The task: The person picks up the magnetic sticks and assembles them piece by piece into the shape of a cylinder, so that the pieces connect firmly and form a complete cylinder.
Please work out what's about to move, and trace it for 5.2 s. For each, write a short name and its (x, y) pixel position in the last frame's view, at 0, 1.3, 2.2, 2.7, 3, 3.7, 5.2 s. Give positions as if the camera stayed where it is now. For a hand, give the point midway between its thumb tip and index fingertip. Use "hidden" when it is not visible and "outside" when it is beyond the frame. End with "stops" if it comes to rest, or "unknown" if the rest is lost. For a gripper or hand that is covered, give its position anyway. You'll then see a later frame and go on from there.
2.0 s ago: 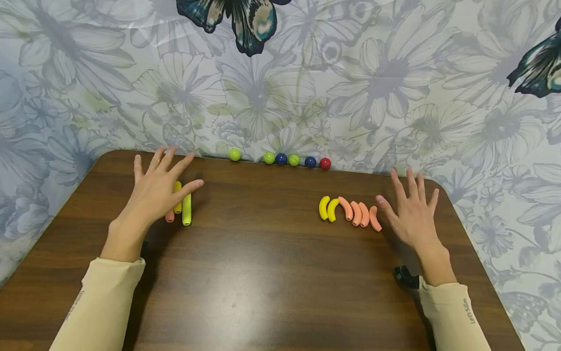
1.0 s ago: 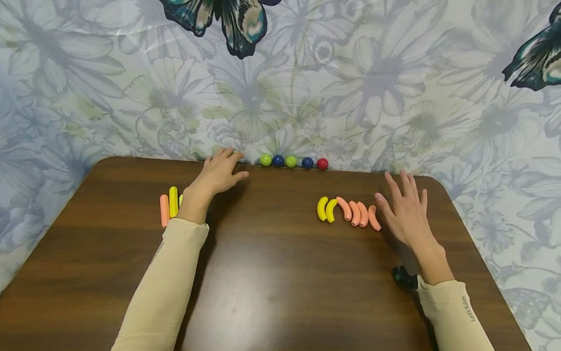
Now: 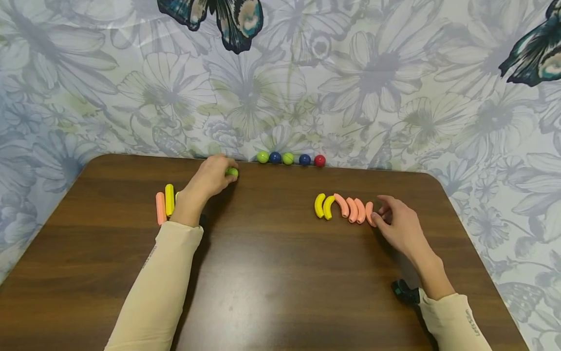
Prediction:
green magnetic ball: (232, 173) (238, 175) (241, 176) (255, 196) (257, 202) (259, 203) (252, 191)
pink curved magnetic stick: (370, 214) (340, 204) (272, 216) (268, 220) (268, 220) (266, 219) (250, 213)
left hand: (231, 174) (233, 175) (237, 177) (250, 196) (253, 200) (255, 201) (247, 196)
right hand: (369, 206) (333, 206) (265, 220) (261, 225) (260, 225) (260, 224) (304, 164)

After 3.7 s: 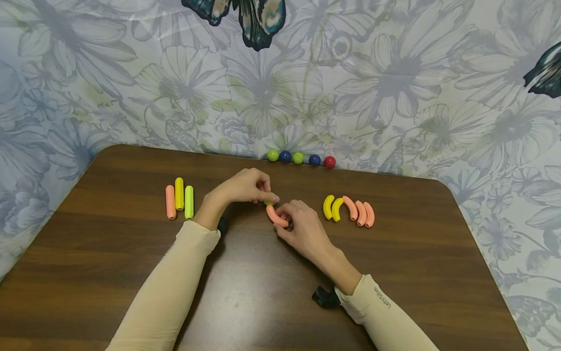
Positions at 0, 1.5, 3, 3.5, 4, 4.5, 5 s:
green magnetic ball: (268, 202) (262, 189) stops
pink curved magnetic stick: (275, 217) (259, 211) stops
red magnetic ball: (330, 162) (329, 163) (329, 162) (326, 167) (316, 183) (284, 208) (278, 215)
right hand: (269, 222) (315, 165) (321, 162) (316, 167) (305, 184) (274, 209) (266, 218)

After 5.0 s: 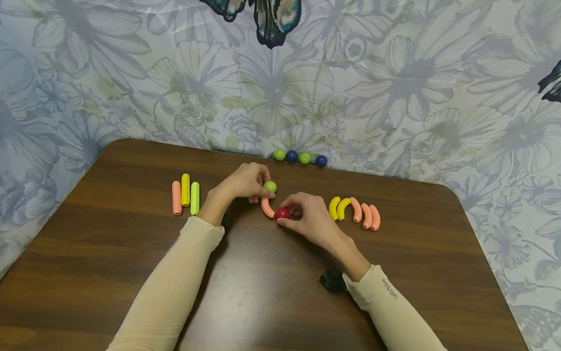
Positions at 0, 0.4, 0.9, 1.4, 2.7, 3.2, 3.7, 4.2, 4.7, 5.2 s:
yellow curved magnetic stick: (333, 207) (333, 207) (333, 207) (336, 208) (329, 206) (318, 193) (296, 185) (292, 188) stops
right hand: (272, 217) (268, 219) (278, 208) (326, 200) (318, 207) (309, 194) (289, 186) (284, 190) (286, 193) (315, 195)

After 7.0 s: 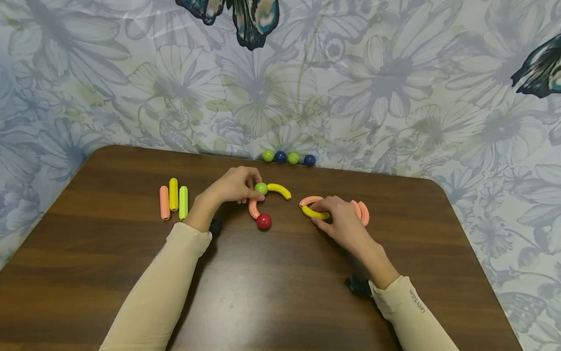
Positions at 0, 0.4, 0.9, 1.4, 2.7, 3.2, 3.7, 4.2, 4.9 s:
yellow curved magnetic stick: (314, 214) (301, 221) (298, 223) (305, 216) (342, 220) stops
pink curved magnetic stick: (310, 200) (297, 207) (287, 212) (287, 208) (288, 213) (295, 213) (289, 223) stops
right hand: (304, 216) (292, 223) (281, 222) (289, 216) (279, 208) (284, 213) (274, 225) (269, 226) (291, 171)

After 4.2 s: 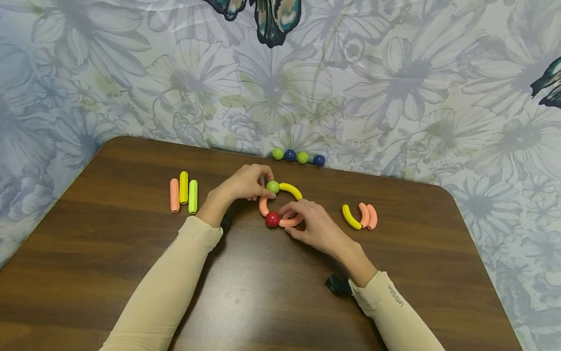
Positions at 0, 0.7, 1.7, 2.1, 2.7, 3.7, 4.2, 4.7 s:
blue magnetic ball: (319, 160) hidden (319, 162) (315, 169) (311, 197) (304, 203) stops
right hand: (275, 222) (300, 169) (307, 160) (302, 167) (297, 196) stops

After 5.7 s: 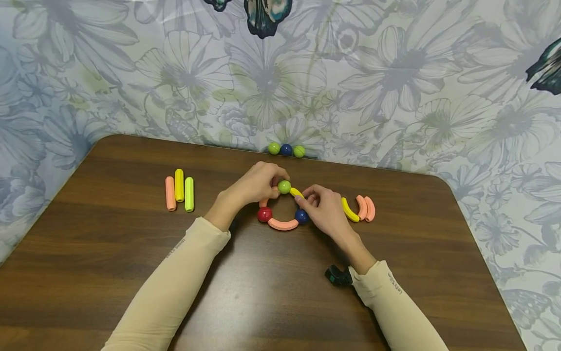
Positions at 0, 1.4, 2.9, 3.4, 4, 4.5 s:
green magnetic ball: (284, 186) (297, 188) stops
pink curved magnetic stick: (264, 202) (280, 183) stops
red magnetic ball: (265, 214) (263, 190) stops
yellow curved magnetic stick: (296, 193) (297, 211) stops
pink curved magnetic stick: (283, 225) (265, 209) stops
blue magnetic ball: (302, 215) (284, 219) stops
pink straight magnetic stick: (171, 193) (171, 193) (166, 194) (197, 162) (261, 165) (267, 169)
left hand: (276, 188) (228, 165) (161, 189) (186, 159) (250, 163) (257, 172)
right hand: (292, 197) (288, 187) stops

